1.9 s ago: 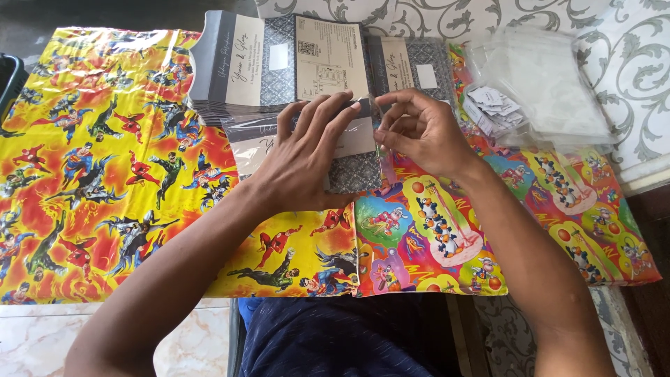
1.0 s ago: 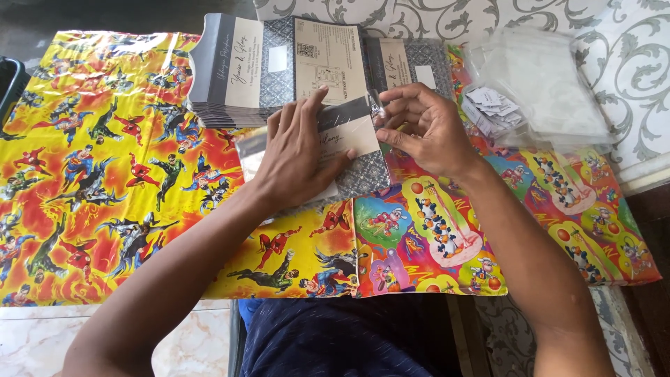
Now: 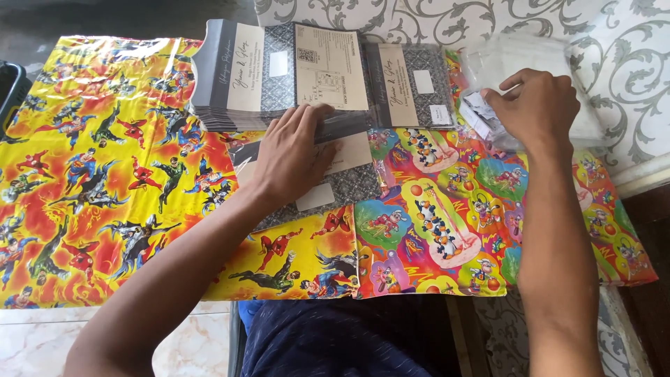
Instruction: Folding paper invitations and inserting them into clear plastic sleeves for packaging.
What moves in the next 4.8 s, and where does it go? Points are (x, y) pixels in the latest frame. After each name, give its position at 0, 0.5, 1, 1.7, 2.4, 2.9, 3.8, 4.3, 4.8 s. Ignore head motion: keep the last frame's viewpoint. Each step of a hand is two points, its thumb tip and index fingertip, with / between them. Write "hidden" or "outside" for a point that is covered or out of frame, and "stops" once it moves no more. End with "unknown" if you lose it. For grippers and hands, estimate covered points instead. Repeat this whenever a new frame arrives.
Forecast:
small white name label: hidden (482, 102) (497, 97) (423, 103) (382, 126) (364, 164) (355, 177) (348, 185) (357, 172)
left hand: (339, 144)/(330, 115) (340, 143)/(331, 115) (336, 142)/(329, 114) (333, 135)/(323, 113) (330, 128)/(322, 128) (332, 130)/(326, 131) (334, 128)/(327, 130) (331, 126)/(326, 128) (323, 121)/(312, 110)
right hand: (482, 90)/(503, 90) (483, 98)/(500, 89) (499, 83)/(505, 87) (414, 109)/(418, 86) (391, 125)/(387, 115) (376, 157)/(370, 148) (365, 175)/(358, 168) (366, 167)/(356, 162) (379, 144)/(387, 100)

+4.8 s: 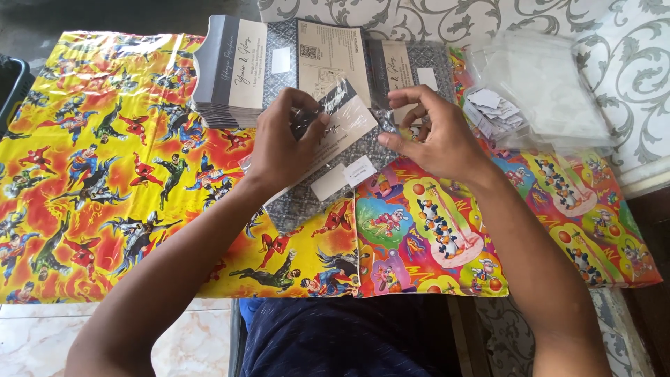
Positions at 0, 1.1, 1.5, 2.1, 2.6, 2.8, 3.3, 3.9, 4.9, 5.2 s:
invitation card in clear plastic sleeve: (319, 156) (399, 203) stops
small white name label: (359, 171) (409, 167) stops
left hand: (325, 119)/(314, 107) (346, 164)/(343, 129) (346, 165)/(351, 130) (347, 163)/(353, 142) (344, 148)/(343, 143) (351, 160)/(344, 153) (352, 160)/(346, 140) (345, 158)/(348, 148) (345, 157)/(350, 153) (347, 159)/(350, 155)
right hand: (381, 142)/(390, 97) (385, 138)/(385, 139) (391, 136)/(387, 138) (403, 133)/(400, 128) (405, 131)/(398, 131) (406, 133)/(399, 132) (404, 135)/(398, 134) (405, 137)/(397, 134) (407, 141)/(400, 142) (408, 140)/(399, 143)

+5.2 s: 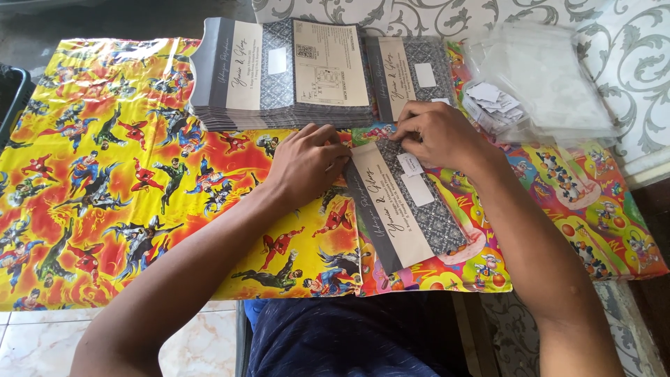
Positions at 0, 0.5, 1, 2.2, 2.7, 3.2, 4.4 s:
invitation card in clear plastic sleeve: (403, 202) (402, 203) (399, 206) (399, 206) (399, 206) (417, 198) (415, 199)
left hand: (345, 158)/(348, 154) (348, 158)/(345, 158) (347, 158)/(346, 158) (339, 167)/(347, 161) (343, 178)/(346, 169) (353, 195)/(355, 188) (356, 196)/(359, 193)
right hand: (406, 138)/(397, 140) (407, 139)/(399, 140) (412, 142)/(400, 143) (418, 144)/(404, 142) (424, 154)/(414, 152) (408, 121)/(436, 147) (371, 137)/(410, 149)

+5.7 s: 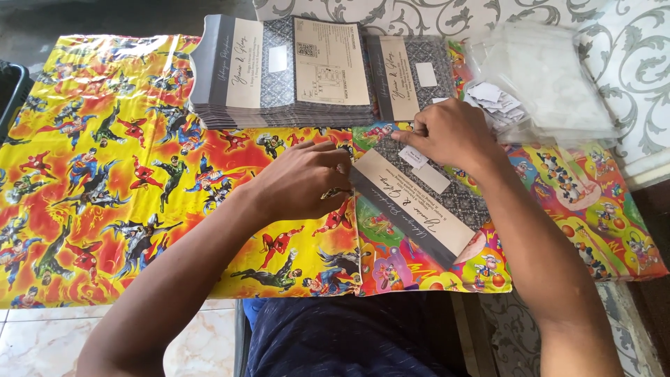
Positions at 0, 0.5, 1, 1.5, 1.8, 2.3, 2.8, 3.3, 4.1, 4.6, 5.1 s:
invitation card in clear plastic sleeve: (417, 197) (416, 197) (416, 196) (416, 197) (414, 195) (407, 193) (389, 208) (420, 198) (419, 191) stops
small white name label: (412, 156) (412, 156) (412, 156) (411, 156) (409, 155) (404, 155) (385, 171) hidden hidden (411, 153) (411, 153)
left hand: (346, 197)/(349, 191) (344, 198)/(351, 192) (346, 196)/(351, 192) (347, 197)/(351, 193) (347, 189)/(345, 192) (326, 181)/(341, 177) (300, 208)/(309, 193) (340, 192)/(349, 196) (341, 186)/(352, 188) stops
right hand: (392, 134)/(429, 148) (357, 157)/(394, 167) (358, 166)/(399, 168) (398, 131)/(433, 147) (396, 132)/(429, 149) (391, 128)/(422, 148) (375, 151)/(396, 162) (382, 147)/(412, 162) (369, 148)/(408, 161) (396, 124)/(431, 144) (352, 163)/(388, 179)

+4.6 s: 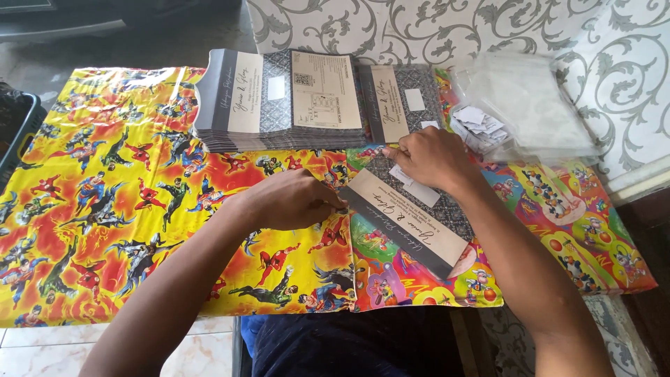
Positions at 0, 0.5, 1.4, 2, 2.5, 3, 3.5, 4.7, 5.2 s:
invitation card in clear plastic sleeve: (408, 209) (410, 210) (407, 208) (408, 207) (411, 215) (413, 190) (417, 126) (337, 89) (339, 91)
small white name label: (401, 175) (401, 174) (401, 174) (402, 177) (402, 180) (418, 154) (418, 177) (379, 138) (381, 141)
left hand: (336, 208)/(347, 207) (334, 207)/(346, 205) (336, 207)/(346, 205) (336, 207)/(348, 204) (340, 208)/(346, 206) (342, 190)/(350, 175) (358, 192)/(348, 153) (324, 150)/(327, 142) (331, 155)/(332, 145)
right hand: (387, 148)/(420, 166) (345, 185)/(380, 199) (393, 146)/(416, 166) (369, 157)/(395, 156) (383, 164)/(393, 156) (403, 134)/(397, 135) (474, 71)/(471, 74) (393, 140)/(395, 126) (384, 136)/(399, 136)

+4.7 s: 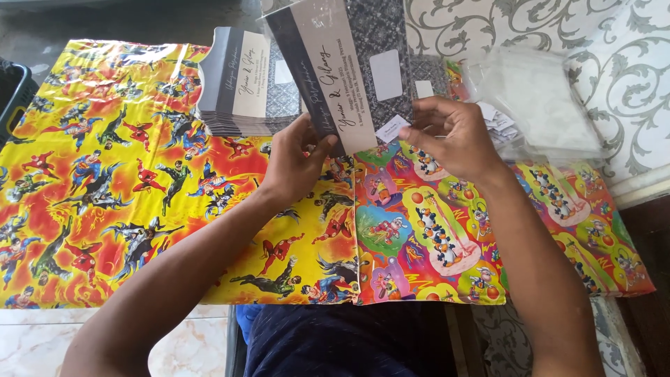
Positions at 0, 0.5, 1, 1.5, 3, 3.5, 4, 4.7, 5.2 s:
invitation card in clear plastic sleeve: (351, 75) (353, 78) (361, 78) (380, 96) (383, 112) (381, 125) (382, 126) (393, 75) (386, 98)
small white name label: (392, 129) (394, 132) (390, 138) (388, 158) (324, 143) (321, 145) (322, 146) (357, 147) (390, 158)
left hand: (335, 138)/(338, 131) (341, 144)/(343, 134) (341, 145)/(340, 129) (341, 147)/(341, 128) (315, 115)/(322, 101) (328, 125)/(333, 117) (329, 124)/(332, 115) (347, 136)/(341, 138) (340, 137)/(340, 121)
right hand: (405, 132)/(408, 117) (397, 127)/(411, 128) (405, 127)/(410, 123) (400, 123)/(405, 119) (420, 125)/(422, 98) (410, 143)/(401, 122) (414, 149)/(406, 126) (418, 115)/(424, 103) (409, 121)/(416, 132)

